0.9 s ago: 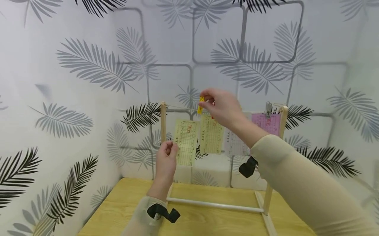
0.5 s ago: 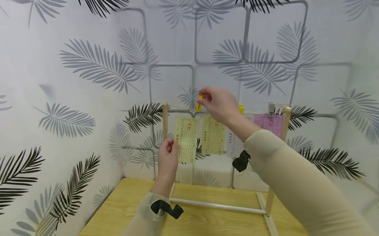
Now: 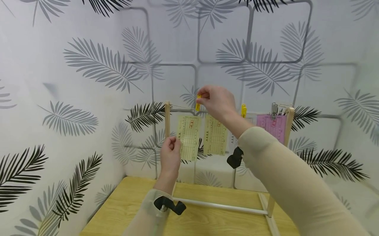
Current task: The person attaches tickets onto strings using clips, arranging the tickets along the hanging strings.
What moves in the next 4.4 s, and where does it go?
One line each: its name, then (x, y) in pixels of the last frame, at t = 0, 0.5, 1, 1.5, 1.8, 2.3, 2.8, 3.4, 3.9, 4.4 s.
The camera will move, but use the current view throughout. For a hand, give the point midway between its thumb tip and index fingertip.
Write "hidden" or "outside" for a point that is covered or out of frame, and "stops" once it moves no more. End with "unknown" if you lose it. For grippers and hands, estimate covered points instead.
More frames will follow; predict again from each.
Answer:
left hand: (182, 138) (183, 136) (184, 135) (185, 135) (185, 135) (184, 135) (183, 136) (184, 140) (185, 144) (188, 151)
right hand: (197, 100) (196, 100) (195, 102) (194, 104) (194, 105) (193, 106) (194, 105) (200, 105) (216, 118) (231, 144)

